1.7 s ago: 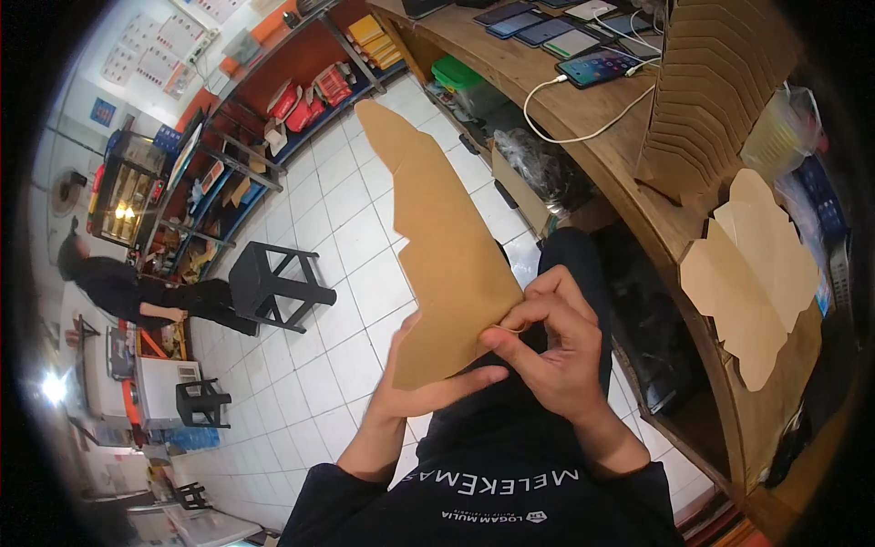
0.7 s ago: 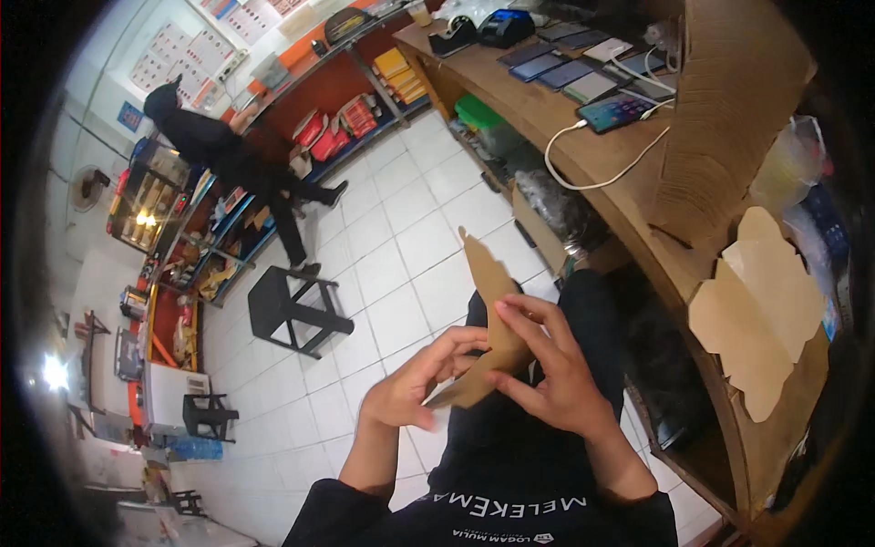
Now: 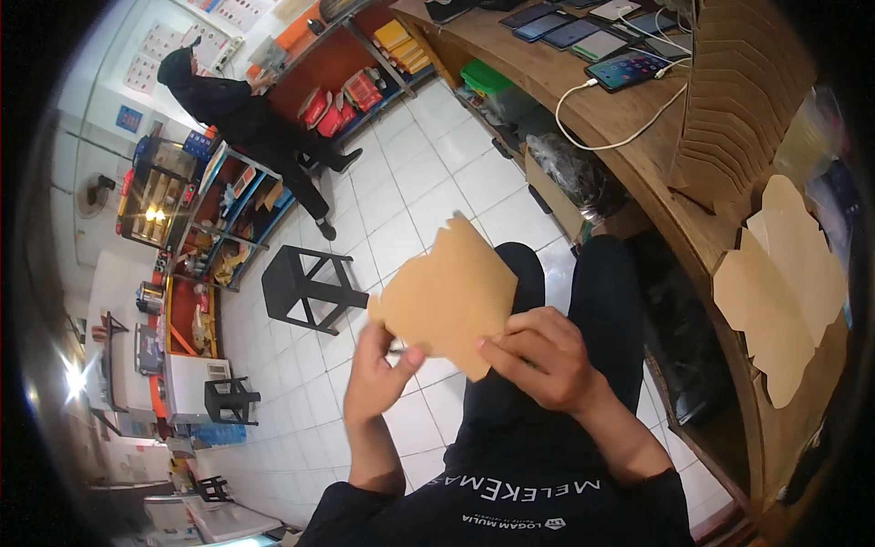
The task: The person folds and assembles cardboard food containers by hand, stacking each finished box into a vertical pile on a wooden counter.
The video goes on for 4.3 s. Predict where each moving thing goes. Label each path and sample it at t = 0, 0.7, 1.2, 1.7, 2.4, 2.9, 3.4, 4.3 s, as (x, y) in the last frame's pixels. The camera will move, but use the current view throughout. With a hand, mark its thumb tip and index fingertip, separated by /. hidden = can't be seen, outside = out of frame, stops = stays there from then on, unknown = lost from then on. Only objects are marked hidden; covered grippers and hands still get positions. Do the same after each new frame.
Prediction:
brown cardboard food box: (448, 298) (464, 275) (445, 292) (482, 286) (506, 249) (455, 290) (472, 334) (474, 371)
left hand: (434, 353)/(406, 301) (458, 304)/(451, 288) (495, 343)/(494, 325) (510, 436)/(517, 315) (496, 301)/(491, 290) (489, 343)/(480, 334) (455, 332)/(436, 304) (490, 370)/(494, 336)
right hand: (497, 362)/(483, 336) (487, 320)/(506, 324) (492, 333)/(505, 317) (521, 357)/(524, 255) (507, 319)/(512, 274) (490, 345)/(499, 330) (516, 334)/(521, 326) (525, 370)/(505, 351)

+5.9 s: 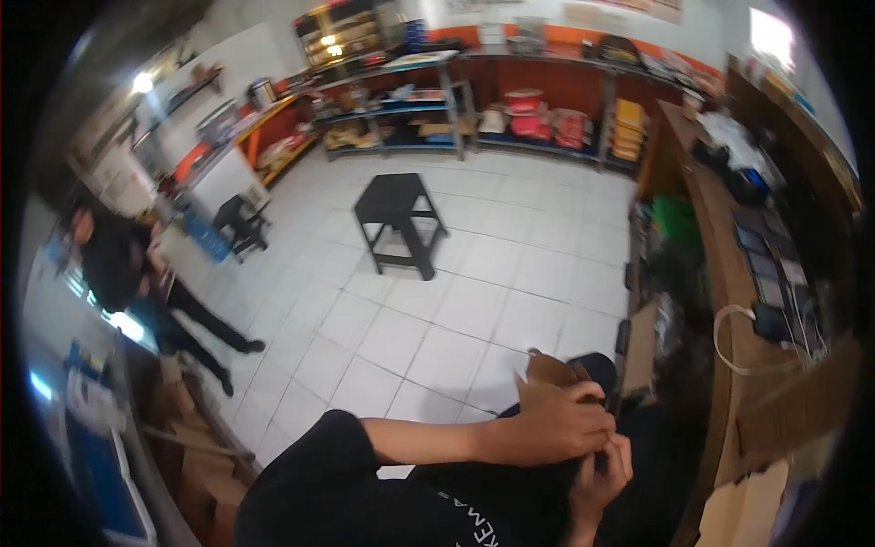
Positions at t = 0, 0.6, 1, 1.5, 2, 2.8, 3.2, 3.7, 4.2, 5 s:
brown cardboard food box: (550, 380) (563, 446) (567, 450) (553, 469) (554, 429) (533, 405) (607, 402) (624, 410) (604, 397) hidden
left hand: (595, 440)/(604, 433) (594, 425)/(591, 391) (560, 462)/(557, 453) (552, 472)/(561, 466) (564, 438)/(572, 422) (528, 437)/(537, 428) (567, 426)/(589, 426) (597, 447)/(631, 372) (584, 431)/(603, 375) (771, 470)/(849, 318)
right hand: (591, 441)/(598, 434) (596, 441)/(606, 445) (608, 448)/(613, 450) (579, 482)/(578, 465) (561, 463)/(578, 437) (622, 375)/(625, 358) (580, 448)/(641, 374) (591, 442)/(669, 388) (589, 439)/(643, 378) unknown

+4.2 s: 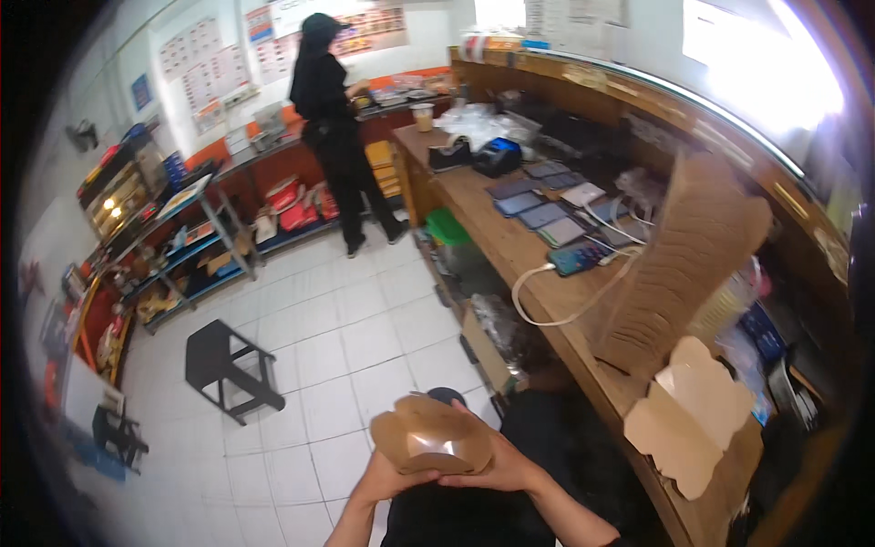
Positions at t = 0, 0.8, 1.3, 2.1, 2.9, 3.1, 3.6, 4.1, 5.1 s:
brown cardboard food box: (432, 438) (657, 339) (746, 111) (719, 165) (706, 170) (717, 162) (721, 165) (717, 180) (727, 186)
stack of nested cardboard boxes: (677, 273) (677, 273) (677, 273) (653, 278) (638, 273) (649, 269) (657, 270) (652, 282) (663, 286)
left hand: (441, 472)/(422, 419) (603, 428)/(596, 228) (738, 150)/(700, 82) (681, 196)/(676, 129) (667, 186)/(659, 139) (685, 176)/(676, 143) (690, 184)/(675, 119) (667, 213)/(692, 123) (672, 215)/(708, 133)
right hand: (444, 478)/(454, 399) (640, 431)/(733, 253) (752, 153)/(767, 107) (717, 236)/(762, 144) (716, 248)/(757, 159) (726, 229)/(755, 160) (737, 212)/(749, 162) (732, 242)/(757, 163) (734, 248)/(764, 157)

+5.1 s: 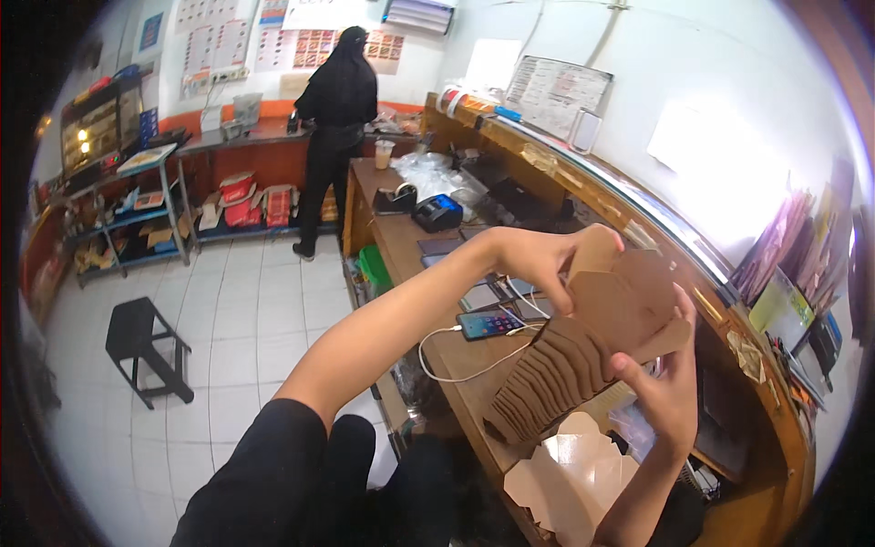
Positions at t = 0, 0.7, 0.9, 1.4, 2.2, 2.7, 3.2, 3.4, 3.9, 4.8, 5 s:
brown cardboard food box: (626, 301) (635, 296) (622, 301) (626, 304) (638, 310) (624, 320) (627, 303) (620, 294) (611, 295) (615, 307) (617, 309)
stack of nested cardboard boxes: (561, 369) (553, 363) (558, 363) (565, 366) (588, 375) (583, 385) (591, 374) (578, 364) (576, 358) (574, 373) (575, 371)
left hand: (568, 317)/(626, 251) (625, 252)/(612, 253) (608, 282)/(607, 263) (629, 275)/(620, 268) (620, 337)/(646, 278) (575, 354)/(599, 328) (573, 356)/(567, 224) (559, 387)/(554, 287) (571, 387)/(577, 303) (559, 395)/(570, 303) (563, 396)/(563, 301)
right hand: (612, 355)/(673, 280) (663, 322)/(679, 287) (659, 321)/(667, 296) (672, 323)/(664, 301) (617, 402)/(668, 360) (614, 358)/(662, 303) (626, 354)/(660, 310) (601, 354)/(652, 311) (592, 362)/(626, 311) (596, 372)/(605, 330) (599, 373)/(603, 332)

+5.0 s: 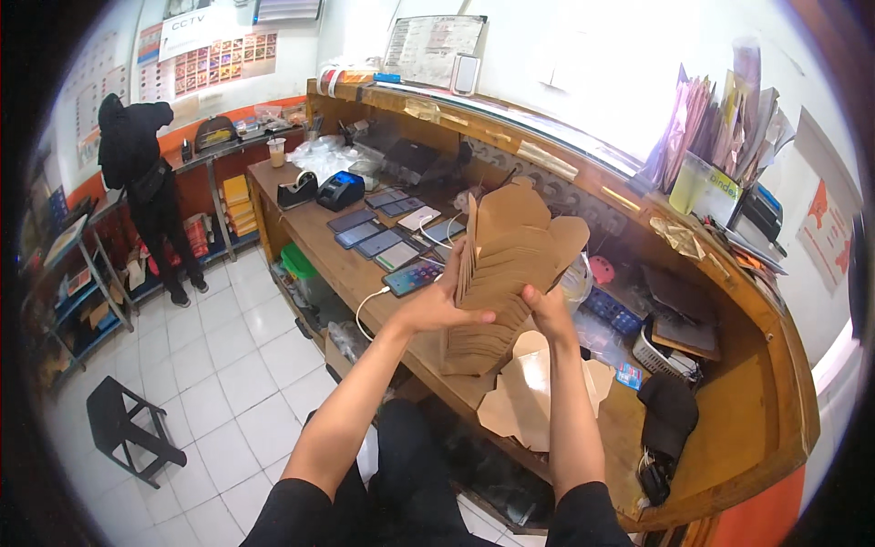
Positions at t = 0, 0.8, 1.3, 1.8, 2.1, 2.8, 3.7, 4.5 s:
brown cardboard food box: (522, 222) (522, 221) (498, 205) (483, 209) (481, 207) (524, 185) (737, 349) (724, 332)
stack of nested cardboard boxes: (499, 290) (501, 294) (481, 286) (471, 293) (467, 285) (500, 273) (684, 405) (676, 400)
flat die-cut cardboard box blank: (533, 394) (533, 394) (533, 394) (533, 394) (533, 394) (533, 394) (549, 398) (550, 400)
left hand: (495, 317)/(469, 230) (489, 334)/(456, 243) (479, 327)/(471, 291) (474, 346)/(473, 302) (477, 343)/(474, 307) (486, 355)/(457, 276) (524, 449)/(541, 423) (522, 445)/(542, 432)
right hand: (523, 285)/(518, 248) (503, 330)/(512, 268) (486, 322)/(512, 274) (486, 351)/(512, 273) (478, 342)/(513, 278) (504, 338)/(521, 275) (661, 444)/(695, 416) (670, 444)/(694, 404)

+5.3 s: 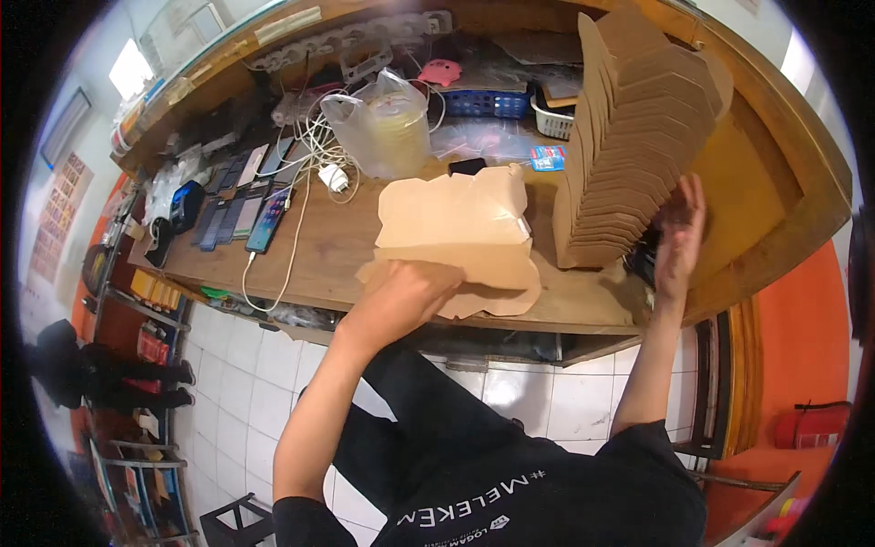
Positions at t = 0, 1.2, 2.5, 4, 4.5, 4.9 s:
flat die-cut cardboard box blank: (454, 239) (245, 478) (303, 475) (318, 456) (264, 442) (275, 448)
left hand: (444, 291)/(452, 276) (280, 521)/(239, 482) (291, 456)/(292, 442) (324, 500)/(311, 481) (286, 472)/(273, 465) (315, 461)/(305, 454)
right hand: (681, 228)/(697, 176) (319, 491)/(295, 503) (317, 442)/(293, 446) (332, 400)/(333, 402) (327, 401)/(321, 374) (327, 452)/(301, 440)

